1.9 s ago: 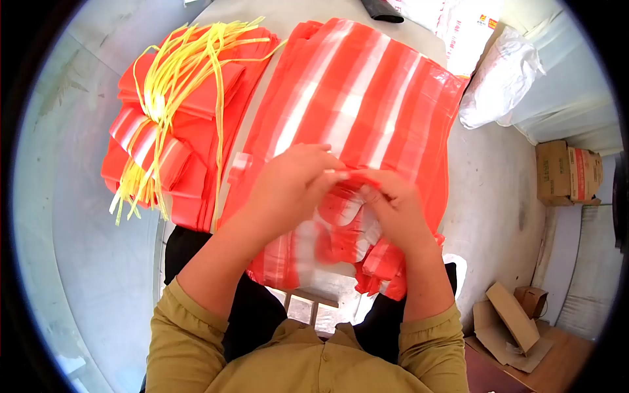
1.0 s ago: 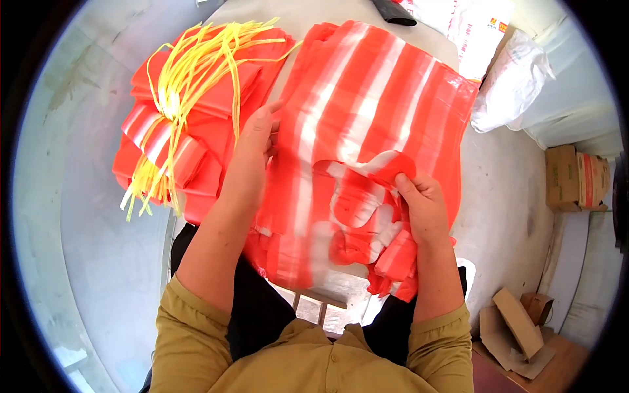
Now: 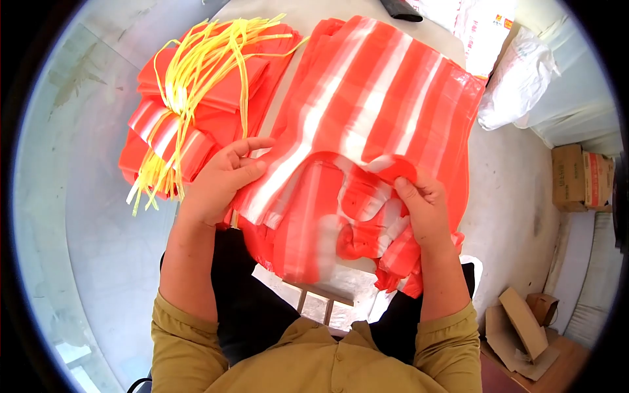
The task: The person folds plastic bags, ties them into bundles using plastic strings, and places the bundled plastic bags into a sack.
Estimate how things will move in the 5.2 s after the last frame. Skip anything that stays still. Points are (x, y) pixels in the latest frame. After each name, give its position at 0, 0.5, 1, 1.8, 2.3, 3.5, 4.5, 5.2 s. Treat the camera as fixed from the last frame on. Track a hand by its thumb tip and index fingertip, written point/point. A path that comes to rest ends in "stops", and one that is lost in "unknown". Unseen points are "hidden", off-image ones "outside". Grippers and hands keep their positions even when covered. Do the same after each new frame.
red and white striped plastic bags: (371, 108) (377, 108) (382, 111) (382, 113) (377, 119) (380, 137) (393, 140) (401, 141)
left hand: (266, 164)/(271, 142) (275, 176)/(279, 138) (275, 147)/(288, 130) (298, 106)/(284, 90) (292, 165)/(281, 117) (336, 197)/(351, 188) (345, 183)/(350, 181) (338, 177)/(343, 180)
right hand: (398, 178)/(384, 168) (403, 172)/(390, 166) (402, 171)/(393, 177) (404, 172)/(391, 163) (393, 180)/(382, 172) (358, 239)/(358, 230) (450, 209)/(445, 195) (456, 211)/(450, 188)

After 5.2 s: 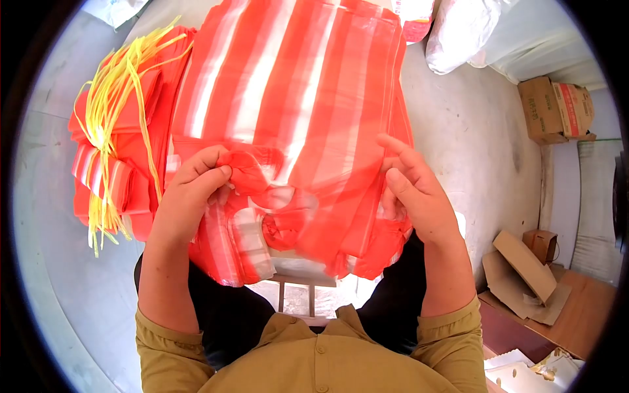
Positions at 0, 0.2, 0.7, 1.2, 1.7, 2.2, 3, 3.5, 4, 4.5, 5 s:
red and white striped plastic bags: (290, 103) (288, 103) (283, 102) (263, 100) (259, 94) (254, 93) (260, 90) (265, 88) (268, 84) (272, 79) (269, 76)
left hand: (227, 168)/(234, 169) (228, 170)/(234, 171) (242, 205)/(256, 195) (242, 211)/(248, 203) (245, 216)/(247, 207) (248, 220)/(243, 215) (245, 219)/(249, 208) (255, 177)/(251, 166) (253, 168)/(254, 153) (233, 181)/(249, 151) (230, 170)/(243, 144)
right hand: (389, 168)/(381, 142) (358, 233)/(331, 207) (343, 220)/(316, 198) (324, 199)/(296, 171) (293, 157)/(279, 156) (287, 146)/(269, 160) (272, 163)/(266, 141) (275, 163)/(268, 149) (279, 198)/(267, 173) (281, 196)/(276, 160) (289, 173)/(271, 148)

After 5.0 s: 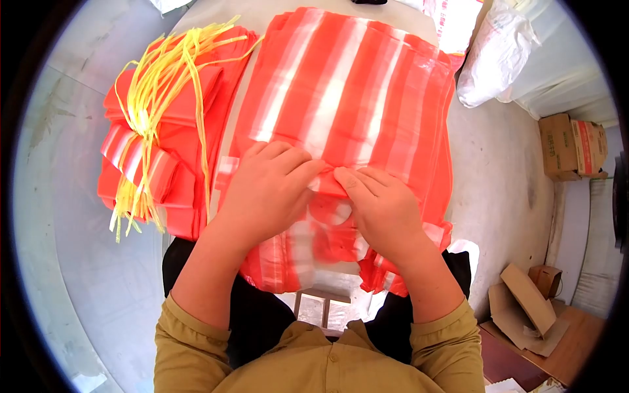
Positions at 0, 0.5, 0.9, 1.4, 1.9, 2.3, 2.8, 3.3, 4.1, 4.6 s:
red and white striped plastic bags: (350, 103) (350, 102) (349, 142) (349, 143) (350, 141) (351, 145) (354, 142) (352, 167) (348, 166) (355, 166)
left hand: (299, 184)/(317, 162) (256, 157)/(269, 148) (280, 209)/(276, 204) (274, 179)/(265, 181) (275, 179)/(262, 183) (296, 212)/(322, 176) (265, 195)/(286, 171) (264, 167)/(261, 146) (293, 201)/(314, 172) (265, 188)/(272, 171)
right hand: (354, 195)/(343, 170) (377, 193)/(369, 172) (399, 217)/(392, 211) (389, 176)/(394, 167) (408, 211)/(409, 194) (396, 214)/(387, 189) (430, 201)/(420, 180) (436, 168)/(439, 163) (410, 207)/(401, 171) (444, 197)/(433, 175)

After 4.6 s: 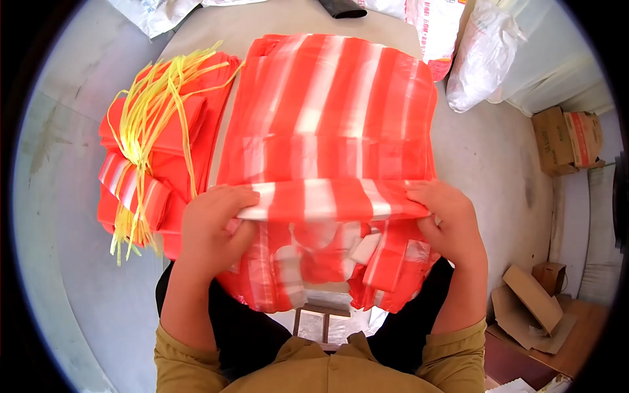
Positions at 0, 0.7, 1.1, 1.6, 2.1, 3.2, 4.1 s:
red and white striped plastic bags: (332, 192) (331, 188) (333, 184) (374, 172) (351, 198) (359, 209) (360, 200)
left hand: (248, 217)/(253, 201) (288, 211)/(314, 188) (275, 201)/(295, 174) (306, 232)/(316, 202) (319, 248)/(321, 190) (332, 280)/(357, 239) (327, 261)/(344, 216)
right hand: (427, 213)/(415, 193) (364, 208)/(345, 187) (372, 202)/(357, 179) (433, 174)/(465, 137) (390, 189)/(403, 147) (421, 147)/(387, 126) (397, 189)/(402, 159)

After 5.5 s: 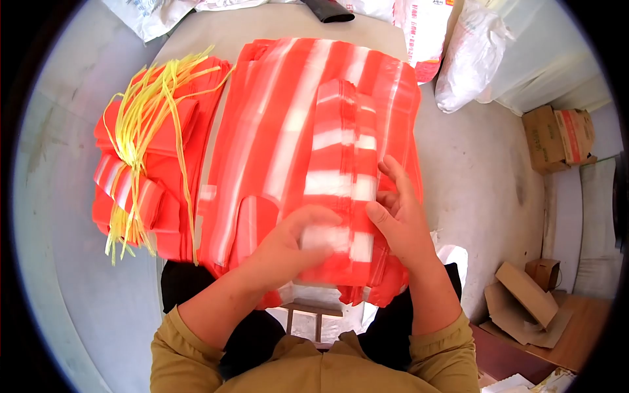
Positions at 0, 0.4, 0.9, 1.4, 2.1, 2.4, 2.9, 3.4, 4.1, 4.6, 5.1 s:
red and white striped plastic bags: (342, 185) (347, 188) (348, 183) (360, 186) (322, 194) (318, 188) (317, 186) (339, 205) stops
yellow plastic string: (179, 138) (179, 138) (165, 131) (196, 128) (265, 148) (358, 184) (360, 184) (353, 176) (322, 169) (333, 192) (325, 174)
left hand: (330, 251)/(337, 221) (335, 268)/(349, 243) (196, 174)/(183, 155) (182, 165)/(213, 142) (308, 211)/(301, 161) (309, 211)/(304, 164) (297, 203)/(288, 159) (286, 195)/(292, 178) (322, 203)/(330, 189) (310, 191)/(320, 173) (316, 185)/(310, 186)
right hand: (366, 205)/(384, 160) (352, 197)/(380, 144) (351, 193)/(378, 139) (367, 182)/(366, 150) (338, 206)/(355, 164) (387, 188)/(386, 178) (392, 179)/(375, 187) (376, 174)/(347, 164) (330, 194)/(323, 179) (325, 193)/(323, 185) (332, 193)/(325, 180)

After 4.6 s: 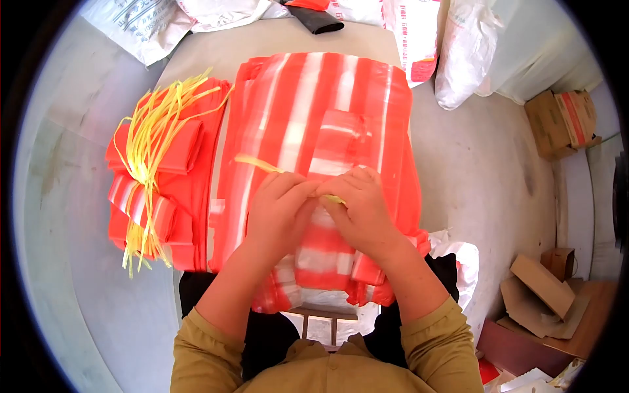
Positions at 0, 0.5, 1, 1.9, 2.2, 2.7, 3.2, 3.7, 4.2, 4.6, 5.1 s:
yellow plastic string: (329, 197) (321, 181) (325, 201) (320, 202) (316, 202) (326, 208) (332, 202) (324, 201) (320, 202) stops
left hand: (309, 198)/(316, 181) (314, 192)/(309, 194) (317, 201)/(314, 198) (305, 199)/(303, 198) (305, 201)/(300, 202) (318, 220)/(320, 210) (317, 209)/(317, 201) (319, 208)/(315, 203) (310, 203)/(310, 205) (311, 200)/(309, 202) (306, 198)/(301, 200)
right hand: (323, 200)/(320, 192) (329, 199)/(321, 187) (334, 210)/(333, 205) (324, 207)/(332, 209) (326, 208)/(333, 211) (325, 210)/(322, 205) (328, 209)/(327, 201) (328, 204)/(321, 191) (329, 205)/(322, 190) (330, 211)/(321, 204) (330, 216)/(330, 211)

